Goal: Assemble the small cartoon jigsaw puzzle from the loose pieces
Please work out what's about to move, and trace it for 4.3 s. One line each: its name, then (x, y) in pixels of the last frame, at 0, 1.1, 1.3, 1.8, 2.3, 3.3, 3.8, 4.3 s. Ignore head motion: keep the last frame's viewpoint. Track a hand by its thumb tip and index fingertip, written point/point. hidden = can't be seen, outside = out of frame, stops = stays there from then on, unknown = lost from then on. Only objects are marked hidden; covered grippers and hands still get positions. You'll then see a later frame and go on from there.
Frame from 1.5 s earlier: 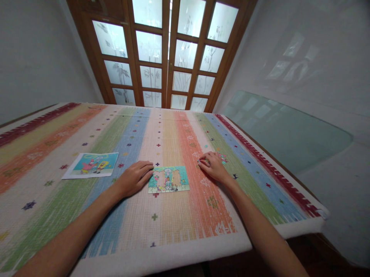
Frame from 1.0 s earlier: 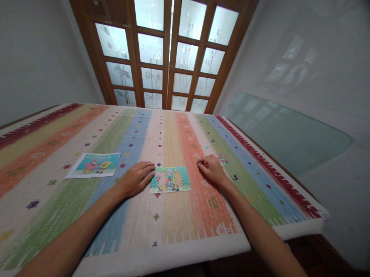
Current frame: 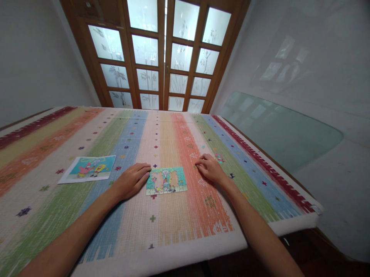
turquoise jigsaw piece: hidden (203, 147) (204, 148) (205, 149) (184, 154) (154, 172) stops
right hand: (198, 165)/(194, 167) (206, 150)/(200, 148) (205, 149)/(201, 150) (204, 150)/(204, 151) (182, 153)/(181, 153) (153, 173)/(149, 173) stops

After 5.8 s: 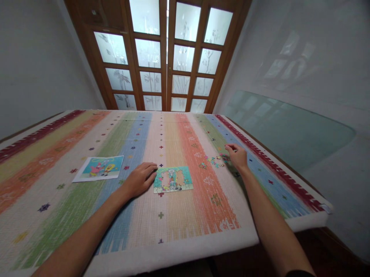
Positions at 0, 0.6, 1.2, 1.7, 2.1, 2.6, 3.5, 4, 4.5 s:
left hand: (155, 173)/(159, 171) (160, 182)/(161, 169) (161, 187)/(162, 172) stops
right hand: (225, 144)/(223, 147) (229, 152)/(226, 154) (228, 152)/(226, 155) (229, 153)/(226, 155) (229, 153)/(227, 155) (227, 154)/(225, 156) (213, 164)/(214, 165) stops

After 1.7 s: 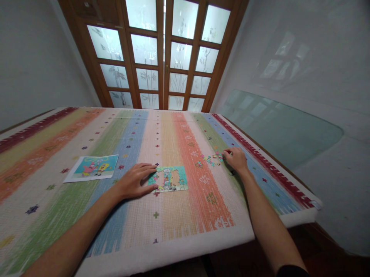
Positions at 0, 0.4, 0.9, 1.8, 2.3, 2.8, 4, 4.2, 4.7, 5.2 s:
pale multicolored jigsaw piece: hidden hidden hidden (209, 161) (208, 160) (207, 161) (159, 170) stops
right hand: (225, 152)/(223, 154) (226, 152)/(224, 154) (224, 153)/(221, 155) (210, 163)/(211, 164) (210, 163)/(210, 163) (209, 164)/(209, 164) (160, 171)/(158, 172) stops

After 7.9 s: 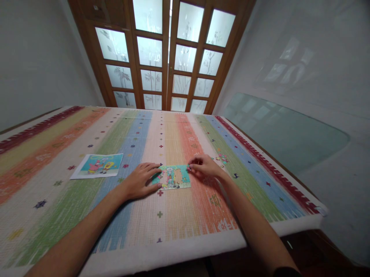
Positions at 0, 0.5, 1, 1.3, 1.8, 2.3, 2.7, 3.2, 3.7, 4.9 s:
teal jigsaw piece: (188, 167) (165, 171) (164, 171) (163, 171) (165, 171) hidden hidden hidden hidden hidden
pink jigsaw piece: hidden hidden hidden hidden hidden hidden hidden hidden (221, 156) (193, 160)
left hand: (160, 185)/(162, 174) (160, 185)/(162, 174) (161, 186)/(163, 173) (161, 186)/(163, 174) (161, 186)/(162, 173) (160, 185)/(162, 174) (156, 176)/(161, 173) (156, 174)/(161, 169) (155, 173)/(161, 169) (159, 177)/(163, 170)
right hand: (189, 167)/(188, 168) (167, 172)/(165, 172) (164, 174)/(163, 173) (163, 174)/(163, 173) (174, 170)/(165, 173) (215, 152)/(208, 152) (235, 157)/(228, 156) (224, 157)/(220, 156) (222, 156)/(220, 153) (192, 160)/(192, 158)

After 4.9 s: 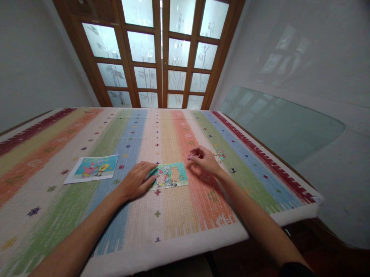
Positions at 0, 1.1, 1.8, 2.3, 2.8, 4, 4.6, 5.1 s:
pink jigsaw piece: (190, 157) (162, 180) (163, 180) (163, 180) (163, 180) hidden hidden hidden
pink patterned jigsaw piece: hidden hidden hidden hidden (218, 154) (159, 179) stops
left hand: (155, 176)/(160, 169) (159, 185)/(161, 169) stops
right hand: (189, 157)/(189, 155) (163, 181)/(161, 182) (183, 157)/(177, 159) (226, 149)/(222, 149) (219, 154)/(216, 153) (161, 180)/(158, 181) (159, 179)/(155, 180) (158, 182)/(158, 182)

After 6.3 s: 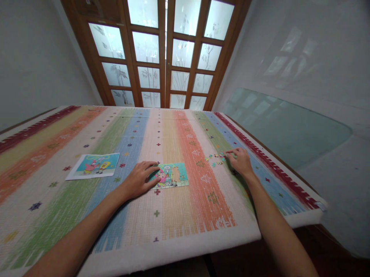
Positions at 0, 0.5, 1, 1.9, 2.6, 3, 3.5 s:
colorful cartoon jigsaw piece: (216, 155) (216, 156) (215, 157) (174, 177) stops
right hand: (227, 154)/(224, 154) (220, 157)/(217, 154) (214, 155)/(215, 158) (175, 179)/(173, 180) (172, 179)/(174, 179) (172, 179)/(174, 180) (196, 159)/(194, 160)

